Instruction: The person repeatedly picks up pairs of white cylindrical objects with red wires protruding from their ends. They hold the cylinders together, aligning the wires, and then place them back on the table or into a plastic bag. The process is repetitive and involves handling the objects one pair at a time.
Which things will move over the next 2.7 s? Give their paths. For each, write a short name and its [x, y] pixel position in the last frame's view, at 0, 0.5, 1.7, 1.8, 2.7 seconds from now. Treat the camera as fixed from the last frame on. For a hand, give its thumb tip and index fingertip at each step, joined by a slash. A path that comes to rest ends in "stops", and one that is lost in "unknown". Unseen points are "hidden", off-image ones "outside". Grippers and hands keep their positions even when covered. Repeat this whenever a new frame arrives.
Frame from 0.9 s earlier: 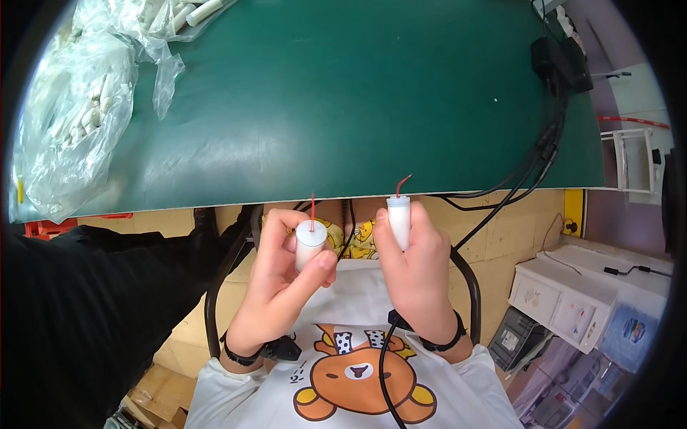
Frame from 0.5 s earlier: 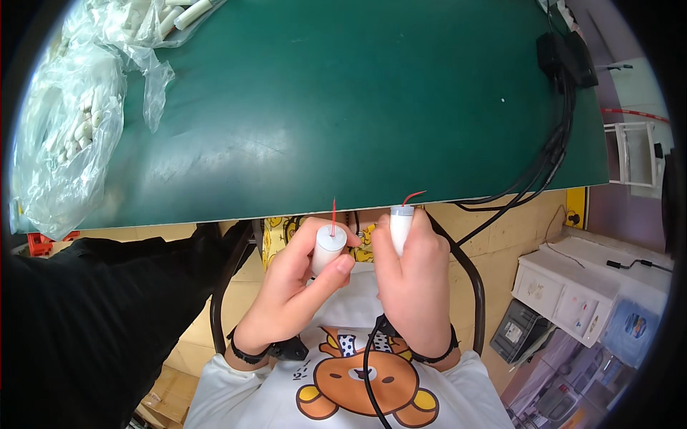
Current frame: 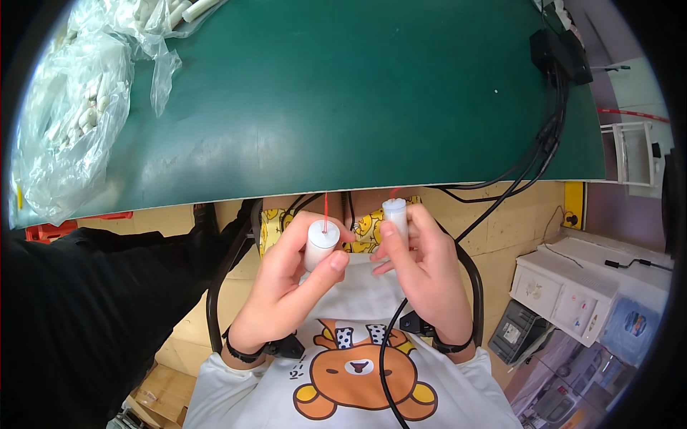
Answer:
white cylinder with red wires: [321, 243] [317, 242] [302, 273] [302, 277] [305, 234]
white cylinder with red wires: [395, 219] [414, 217] [430, 281] [425, 285] [430, 288]
left hand: [342, 256]/[344, 238] [340, 257]/[339, 238] [377, 311]/[340, 267] [383, 317]/[342, 271] [388, 234]/[332, 229]
right hand: [384, 226]/[394, 233] [393, 212]/[408, 225] [419, 305]/[411, 316] [420, 314]/[409, 323] [470, 249]/[452, 328]

